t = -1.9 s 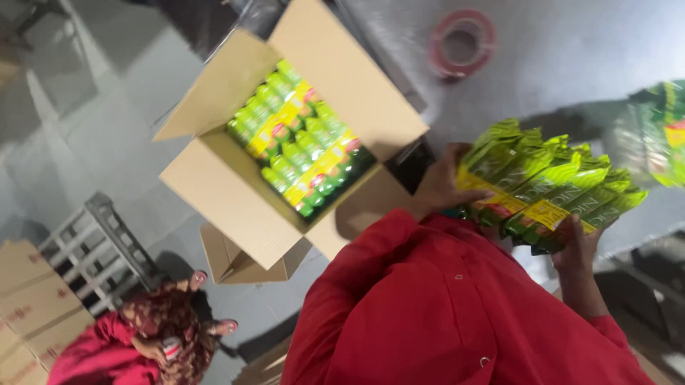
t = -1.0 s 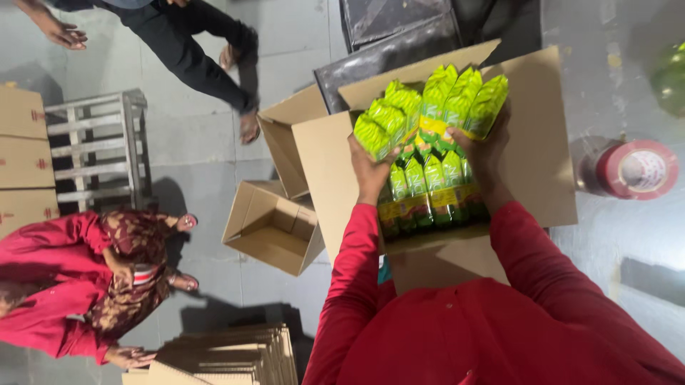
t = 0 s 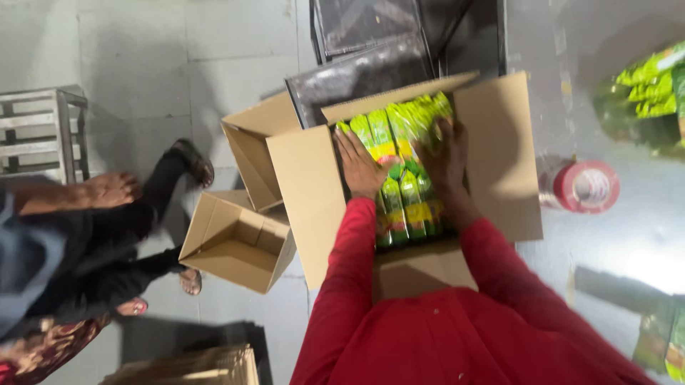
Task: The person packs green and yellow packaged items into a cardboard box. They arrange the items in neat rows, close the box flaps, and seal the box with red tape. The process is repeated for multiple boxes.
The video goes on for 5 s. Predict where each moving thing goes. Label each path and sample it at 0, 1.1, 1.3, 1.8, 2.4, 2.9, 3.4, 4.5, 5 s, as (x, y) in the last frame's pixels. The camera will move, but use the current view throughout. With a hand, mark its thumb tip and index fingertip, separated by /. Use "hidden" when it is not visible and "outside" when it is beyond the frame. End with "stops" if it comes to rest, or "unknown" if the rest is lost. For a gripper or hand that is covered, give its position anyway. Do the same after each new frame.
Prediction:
green and yellow biscuit bundle: hidden hidden hidden outside outside (588, 282) (619, 268) (404, 210) (414, 217)
green and yellow biscuit bundle: hidden hidden hidden outside (672, 323) (587, 356) outside (454, 204) (471, 197)
left hand: (394, 155)/(349, 130) (390, 157)/(373, 133) (389, 155)/(372, 127) (544, 180)/(532, 145) outside (583, 281)/(581, 248) (603, 292)/(593, 234) (429, 214)/(404, 180) (569, 278)/(590, 255)
right hand: (414, 142)/(436, 115) (394, 154)/(392, 127) (404, 164)/(407, 133) outside (671, 318)/(666, 313) outside (637, 342)/(666, 331) (461, 216)/(477, 184) outside

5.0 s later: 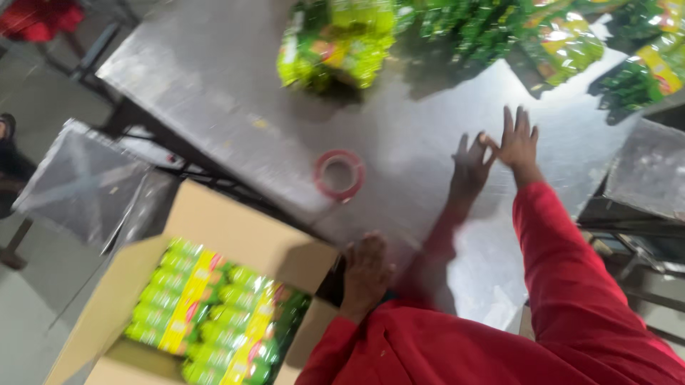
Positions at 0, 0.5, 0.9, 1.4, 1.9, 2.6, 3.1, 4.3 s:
green and yellow biscuit bundle: (557, 51) (561, 76) (472, 180) (472, 180) (434, 204) (332, 264) (150, 362) (171, 345)
green and yellow biscuit bundle: (644, 77) (644, 77) (644, 77) (610, 84) (540, 234) (380, 286) (136, 343) (194, 285)
left hand: (387, 266)/(378, 240) (418, 253)/(416, 224) (416, 253)/(410, 222) (411, 250)/(401, 222) (435, 195)/(417, 176) (319, 339)/(281, 310) outside (167, 358)/(126, 359)
right hand: (480, 136)/(509, 104) (538, 99)/(574, 73) (540, 150)/(553, 122) (525, 155)/(545, 135) (521, 246)/(539, 241) (415, 252)/(398, 223) (143, 333)/(113, 297) (170, 350)/(134, 336)

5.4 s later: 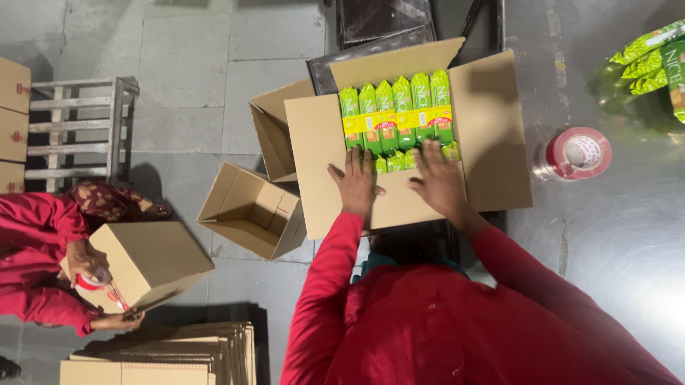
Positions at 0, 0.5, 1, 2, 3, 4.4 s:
cardboard packing box: (401, 144) (411, 155) (415, 166) (408, 154) (412, 154) (398, 150)
left hand: (381, 191)/(369, 154) (399, 126)/(385, 126) (328, 180)/(341, 174) (403, 104)/(379, 74) (417, 105)/(387, 83) (397, 161)/(408, 135)
right hand: (412, 184)/(419, 152) (401, 165)/(414, 136) (404, 166)/(412, 136) (407, 166)/(413, 137) (478, 117)/(490, 101) (586, 183)/(593, 155)

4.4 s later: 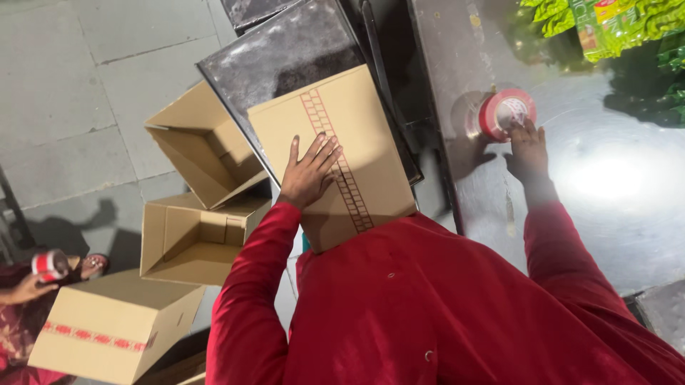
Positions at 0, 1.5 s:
red tape roll: (508, 114) (335, 149)
left hand: (335, 179)/(339, 149) (344, 160)/(314, 126)
right hand: (512, 149)/(514, 122) (352, 132)/(350, 132)

